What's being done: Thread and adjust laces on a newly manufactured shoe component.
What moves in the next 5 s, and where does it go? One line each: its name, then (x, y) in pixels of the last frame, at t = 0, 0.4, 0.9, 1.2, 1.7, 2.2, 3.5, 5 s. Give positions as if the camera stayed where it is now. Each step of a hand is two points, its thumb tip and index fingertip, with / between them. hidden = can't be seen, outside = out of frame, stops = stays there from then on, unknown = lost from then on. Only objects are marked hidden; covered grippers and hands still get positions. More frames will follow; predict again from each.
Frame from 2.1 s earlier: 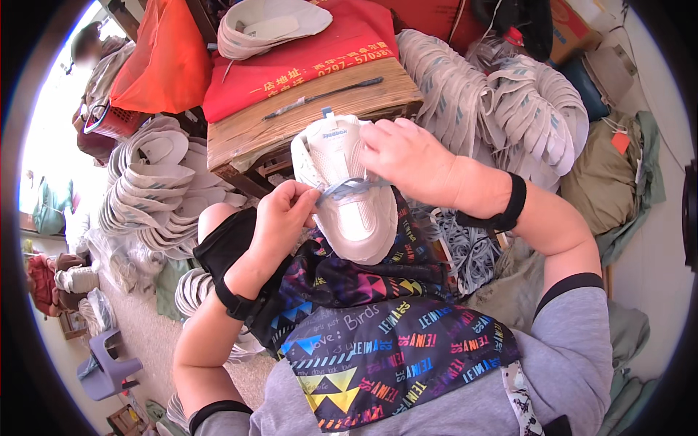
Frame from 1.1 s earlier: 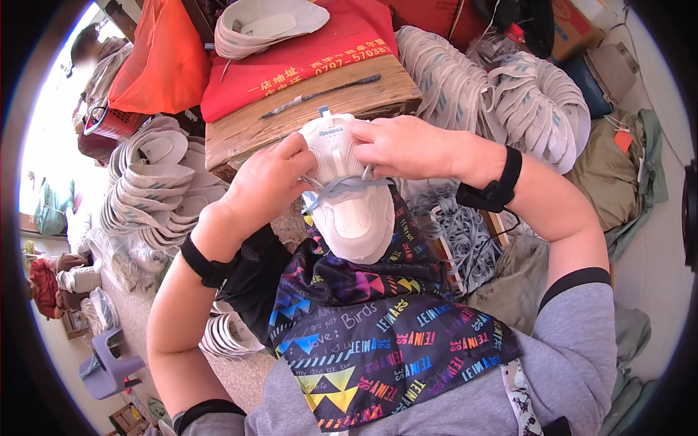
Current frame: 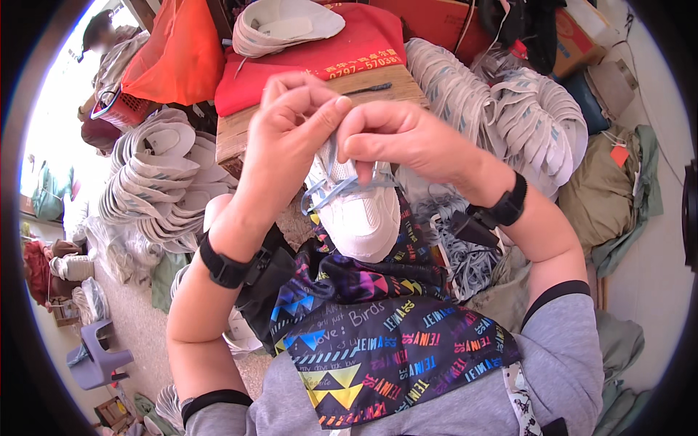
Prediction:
light blue shoelace: (347, 184) (373, 174) (349, 175) stops
left hand: (339, 100)/(340, 102) (380, 152)/(390, 176) (309, 60)/(330, 89) (298, 66)/(322, 92) (261, 63)/(282, 86) (328, 186)/(319, 182) (131, 65)/(144, 55) (124, 171)/(129, 169)

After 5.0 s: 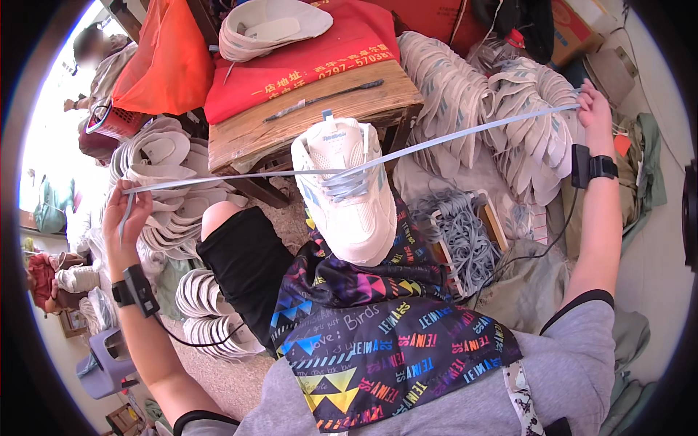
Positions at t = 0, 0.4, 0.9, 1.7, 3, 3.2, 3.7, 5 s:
left hand: (123, 180)/(128, 179) (88, 216)/(88, 217) (290, 166)/(299, 170) (311, 186)/(312, 198) (329, 165)/(326, 171) (327, 153)/(329, 162) (277, 137)/(290, 132) (324, 166)/(321, 160)
right hand: (582, 83)/(578, 75) (538, 85)/(533, 78) (380, 162)/(380, 165) (382, 168)/(387, 165) (362, 161)/(374, 160) (368, 167)/(380, 165) (367, 148)/(365, 145) (320, 130)/(322, 120)

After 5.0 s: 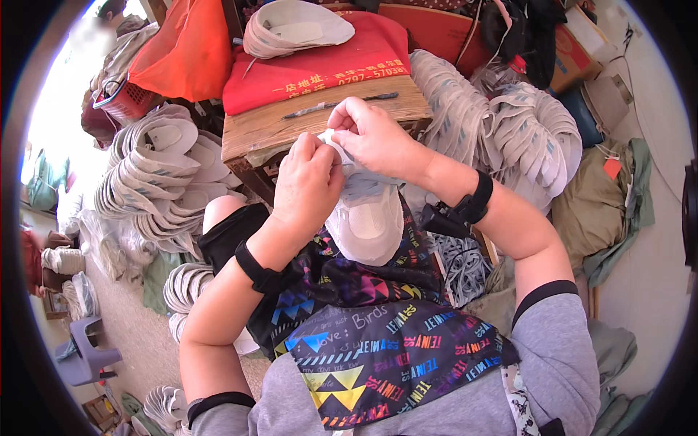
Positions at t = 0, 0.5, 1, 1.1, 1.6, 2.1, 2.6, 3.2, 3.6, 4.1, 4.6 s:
left hand: (335, 169)/(333, 162) (338, 170)/(335, 167) (339, 167)/(336, 161) (339, 168)/(335, 162) (339, 166)/(332, 161) (348, 164)/(339, 160) (214, 141)/(204, 130) (324, 187)/(322, 177) (327, 172)/(324, 156) (320, 166)/(316, 159) (224, 155)/(220, 149)
right hand: (335, 133)/(337, 124) (376, 177)/(380, 174) (372, 172)/(378, 168) (371, 173)/(377, 167) (370, 174)/(379, 167) (365, 170)/(376, 171) (525, 120)/(530, 123) (386, 164)/(390, 157) (401, 165)/(402, 156) (382, 184)/(384, 177) (388, 180)/(380, 171)

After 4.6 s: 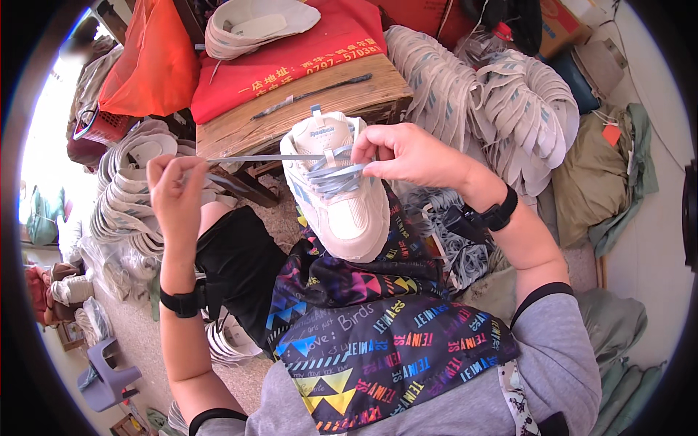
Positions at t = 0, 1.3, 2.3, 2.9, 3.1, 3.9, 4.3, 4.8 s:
left hand: (198, 167)/(194, 162) (308, 170)/(301, 168) (310, 178)/(298, 164) (283, 158)/(278, 181) (278, 145)/(291, 151) (220, 172)/(226, 178) (138, 215)/(141, 203) (136, 202)/(137, 193)
right hand: (367, 169)/(358, 161) (360, 161)/(356, 147) (353, 160)/(357, 146) (343, 157)/(354, 152) (341, 157)/(354, 153) (380, 152)/(384, 150) (458, 121)/(450, 119) (444, 141)/(440, 131)

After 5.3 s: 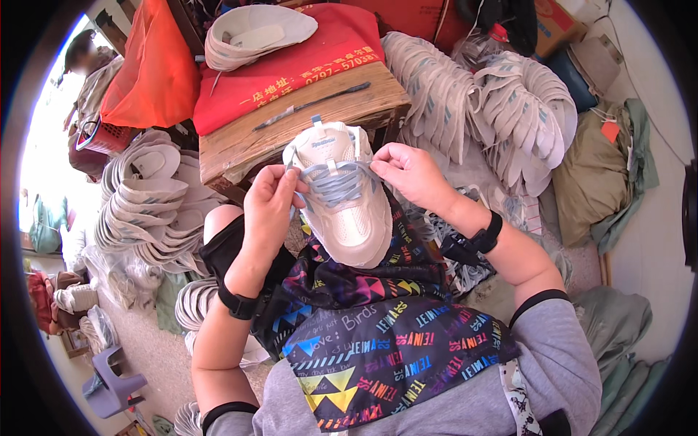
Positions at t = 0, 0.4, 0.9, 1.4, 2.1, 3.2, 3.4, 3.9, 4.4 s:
left hand: (291, 172)/(297, 174) (298, 184)/(302, 195) (302, 180)/(301, 194) (291, 185)/(297, 165) (309, 170)/(306, 170) (306, 195)/(301, 192) (287, 178)/(278, 180) (151, 182)/(153, 164) (242, 166)/(242, 155)
right hand: (375, 168)/(378, 171) (374, 165)/(378, 164) (368, 163)/(375, 159) (366, 154)/(359, 139) (351, 151)/(359, 157) (382, 78)/(374, 86) (431, 49)/(427, 54) (493, 47)/(490, 47) (378, 135)/(378, 140)

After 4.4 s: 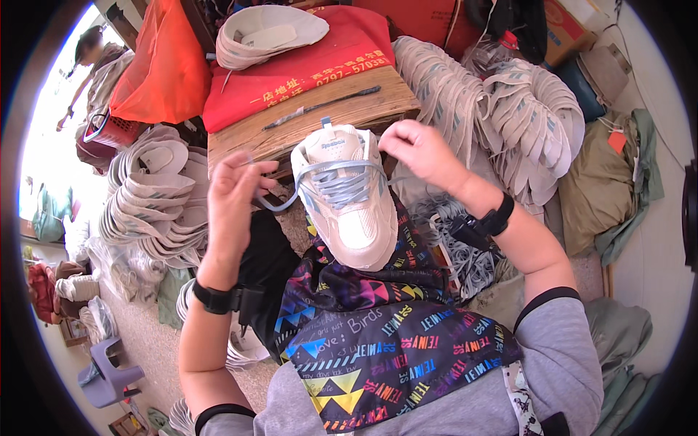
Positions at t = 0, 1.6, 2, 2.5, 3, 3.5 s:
left hand: (250, 165)/(250, 155) (296, 182)/(305, 161) (308, 182)/(316, 168) (305, 175)/(310, 166) (321, 164)/(316, 161) (290, 81)/(301, 77)
right hand: (387, 139)/(386, 144) (382, 162)/(369, 144) (380, 163)/(373, 152) (357, 159)/(369, 154) (356, 147)/(362, 142) (302, 96)/(303, 90)

